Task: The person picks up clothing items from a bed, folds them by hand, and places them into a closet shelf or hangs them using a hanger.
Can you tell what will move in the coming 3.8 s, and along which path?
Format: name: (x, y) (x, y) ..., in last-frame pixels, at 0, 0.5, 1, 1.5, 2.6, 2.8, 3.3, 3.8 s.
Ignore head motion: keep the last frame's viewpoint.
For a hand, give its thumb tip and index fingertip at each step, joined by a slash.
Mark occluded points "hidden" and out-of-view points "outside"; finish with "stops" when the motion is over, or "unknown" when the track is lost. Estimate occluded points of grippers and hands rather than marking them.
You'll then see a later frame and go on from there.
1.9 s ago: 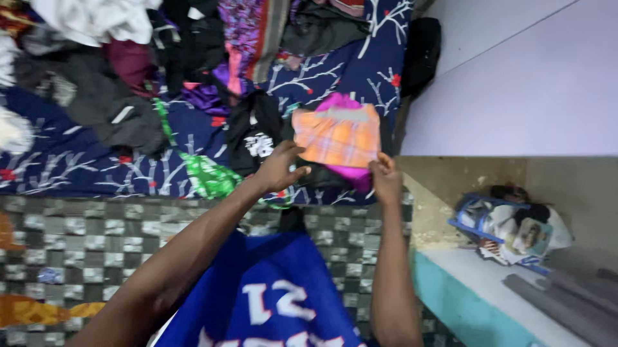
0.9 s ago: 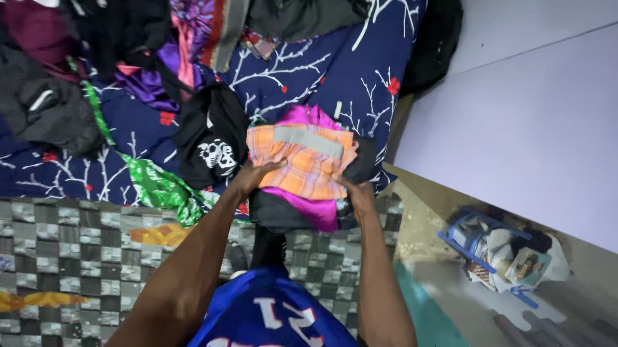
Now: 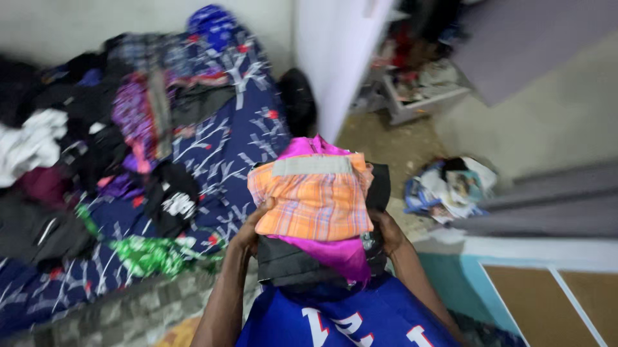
stack of folded clothes topped with orange plaid shorts: (317, 210) (425, 163) (517, 87) (501, 20) outside outside outside outside
left hand: (269, 202)/(283, 203) (396, 135)/(395, 144) (519, 39)/(503, 55) (466, 1)/(459, 10) outside outside outside outside
right hand: (368, 213)/(355, 209) (473, 175)/(459, 172) (549, 108)/(530, 109) (546, 20)/(528, 21) outside outside outside outside

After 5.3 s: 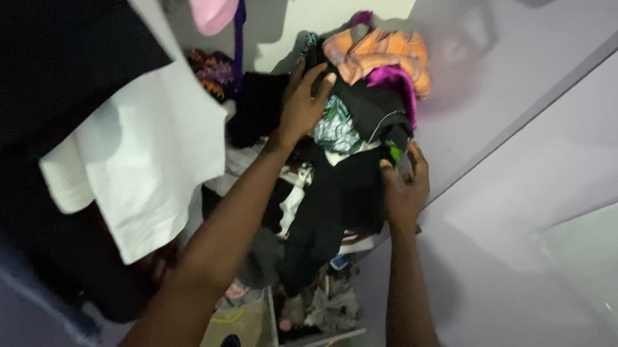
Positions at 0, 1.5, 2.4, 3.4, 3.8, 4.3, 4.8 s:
left hand: (331, 81)/(323, 68) outside unknown
right hand: (386, 163)/(411, 144) outside outside outside outside outside outside

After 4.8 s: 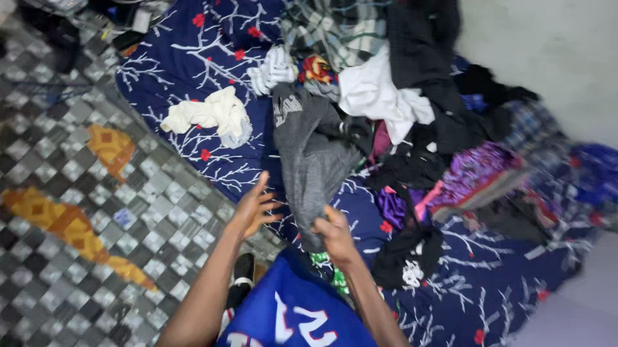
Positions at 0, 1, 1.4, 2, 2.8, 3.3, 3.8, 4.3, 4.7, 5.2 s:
dark gray hoodie: (311, 159) outside outside outside outside outside outside outside outside outside
left hand: (265, 178)/(271, 184) outside outside outside outside outside outside outside unknown
right hand: (315, 224)/(307, 216) outside outside outside outside outside outside outside outside outside

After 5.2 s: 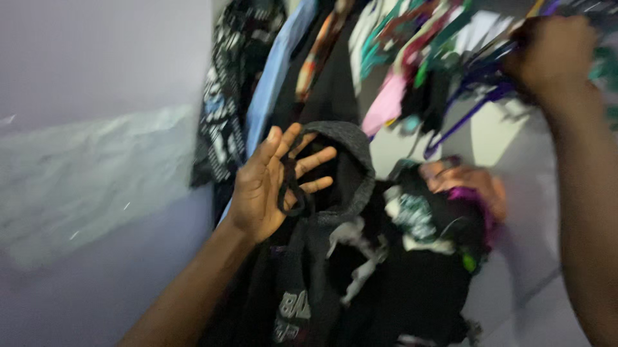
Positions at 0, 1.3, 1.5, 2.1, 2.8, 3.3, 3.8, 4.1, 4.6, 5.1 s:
dark gray hoodie: (319, 241) outside outside outside outside outside outside outside outside outside
purple plastic hanger: (488, 96) outside outside outside outside outside outside outside outside outside
left hand: (269, 132)/(306, 125) (286, 322)/(318, 313) (280, 323)/(312, 315) outside outside outside outside/(286, 334) outside (279, 343)/outside outside
right hand: (521, 59)/(525, 46) outside outside outside outside outside outside outside outside outside

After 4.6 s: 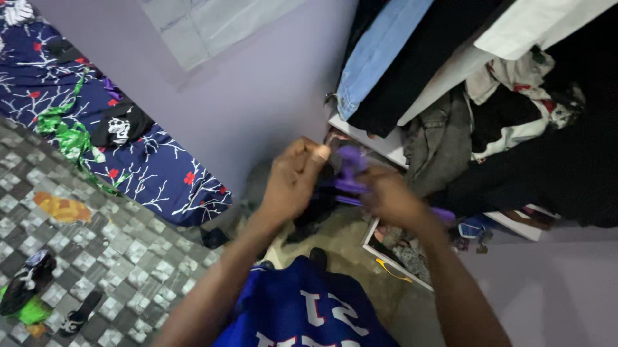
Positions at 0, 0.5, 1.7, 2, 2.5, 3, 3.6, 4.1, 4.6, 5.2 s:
dark gray hoodie: (314, 198) (331, 190) (337, 198) (338, 205) (342, 207) (340, 191) (332, 196) (376, 191) (373, 199) (359, 91)
purple plastic hanger: (362, 188) (370, 175) (323, 172) (310, 187) (315, 197) (304, 194) (324, 187) (348, 161) (401, 122) outside
left hand: (320, 150)/(316, 161) (328, 180)/(313, 157) (282, 185)/(287, 168) (269, 206)/(272, 191) (274, 204)/(283, 192) (276, 192)/(287, 176) (299, 194)/(314, 167) (306, 162)/(338, 142) (349, 135)/(378, 86) outside
right hand: (366, 201)/(363, 189) (382, 186)/(375, 168) (416, 155)/(396, 155) (409, 153)/(407, 154) (416, 178)/(415, 174) (415, 165)/(416, 160) (363, 188)/(362, 181) (427, 212)/(451, 199) (486, 200)/(491, 207) (494, 53)/(510, 28)

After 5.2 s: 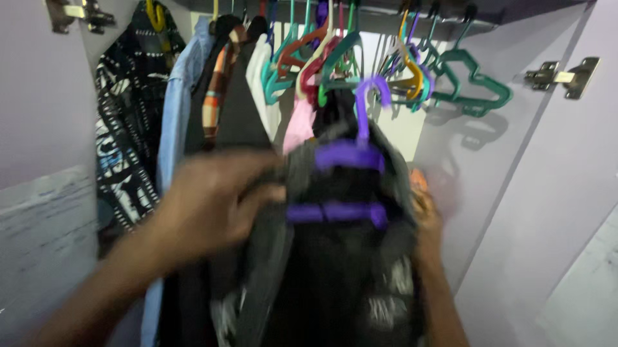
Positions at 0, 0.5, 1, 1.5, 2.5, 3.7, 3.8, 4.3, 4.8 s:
dark gray hoodie: (333, 255) (238, 220) (281, 201) (365, 196) hidden hidden hidden hidden hidden
purple plastic hanger: (352, 166) (282, 59) (284, 14) hidden hidden hidden hidden hidden hidden
black garment with white skull print: (172, 316) (172, 316) (172, 316) (172, 316) (172, 316) (172, 316) (172, 316) (172, 316) outside
left hand: (279, 197)/(275, 171) (258, 65)/(251, 44) (282, 41)/(283, 36) (359, 178)/(370, 141) unknown
right hand: (411, 208)/(412, 193) (311, 221)/(320, 201) (315, 227)/(310, 213) (364, 275)/(364, 262) outside outside outside outside outside

